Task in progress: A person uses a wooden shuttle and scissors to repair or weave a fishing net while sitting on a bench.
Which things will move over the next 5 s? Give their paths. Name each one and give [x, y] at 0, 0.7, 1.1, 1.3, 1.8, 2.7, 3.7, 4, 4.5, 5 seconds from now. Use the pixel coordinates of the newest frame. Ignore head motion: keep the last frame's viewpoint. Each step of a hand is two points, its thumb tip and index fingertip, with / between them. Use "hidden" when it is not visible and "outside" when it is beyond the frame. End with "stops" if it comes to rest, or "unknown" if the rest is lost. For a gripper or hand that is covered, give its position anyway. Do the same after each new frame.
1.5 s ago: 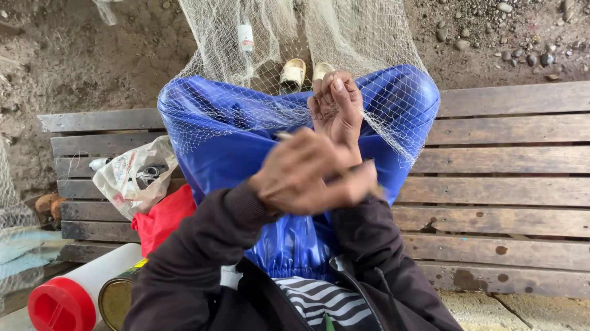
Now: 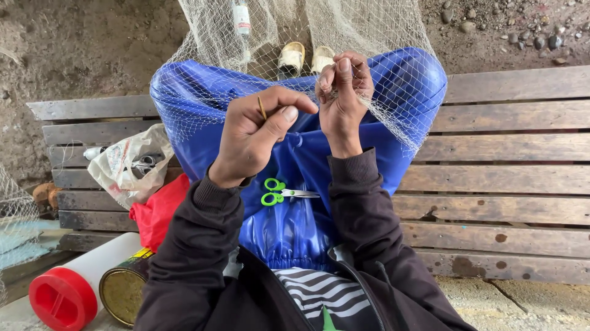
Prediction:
wooden netting shuttle: [263, 110] [226, 76] [245, 38] [250, 37] [259, 30] hidden [284, 49] [297, 59] [322, 63] [295, 108]
white fishing net: [318, 63] [320, 61] [324, 60] [327, 60] [328, 60] [324, 61] [331, 60] [336, 57] [316, 55] [310, 58]
left hand: [294, 108]/[312, 110] [252, 59]/[274, 64] outside/[232, 47] outside/[236, 43] outside/[236, 29] [311, 129]/[324, 117] [309, 52]/[305, 59] [321, 68]/[330, 60] [369, 116]/[376, 120] [399, 155]/[408, 160]
right hand: [346, 61]/[337, 63] [344, 64]/[337, 69] [344, 62]/[337, 66] [345, 61]/[337, 65] [345, 59]/[337, 62] [326, 75]/[333, 52] [356, 66]/[342, 64] [353, 66]/[342, 66] [346, 77]/[346, 75] [340, 73]/[338, 64]

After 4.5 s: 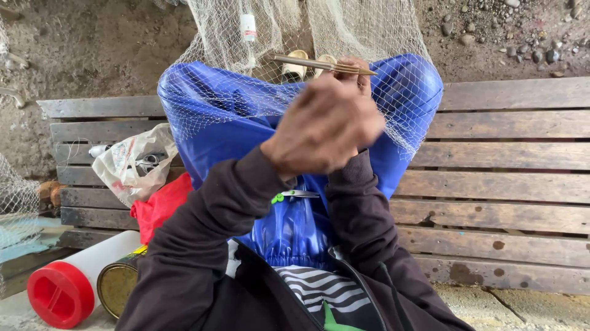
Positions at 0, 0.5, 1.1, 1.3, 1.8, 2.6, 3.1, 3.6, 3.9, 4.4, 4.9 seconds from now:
wooden netting shuttle: [325, 65] [299, 106] [267, 157] [279, 170] [245, 171] [207, 125] [308, 172] [264, 59] [280, 70] [284, 62] [310, 63]
white fishing net: [321, 57] [315, 61] [316, 62] [315, 63] [318, 60] [318, 57] [322, 61] [324, 61] [321, 64] [328, 61] [344, 53]
left hand: [370, 113]/[376, 116] [398, 151]/[406, 155] [293, 161]/[305, 148] [294, 156]/[310, 149] [271, 150]/[291, 153] [254, 105]/[279, 109] [340, 190]/[353, 164] [297, 56]/[303, 53] [305, 67]/[312, 67] [309, 60]/[310, 62] [346, 76]/[351, 64]
right hand: [348, 78]/[348, 76] [343, 75]/[341, 67] [338, 76]/[340, 64] [334, 76]/[335, 68] [335, 78]/[333, 77] [339, 78]/[337, 78] [333, 79]/[337, 68] [348, 65]/[340, 77] [346, 63]/[342, 77] [346, 64]/[344, 81] [346, 70]/[340, 78]

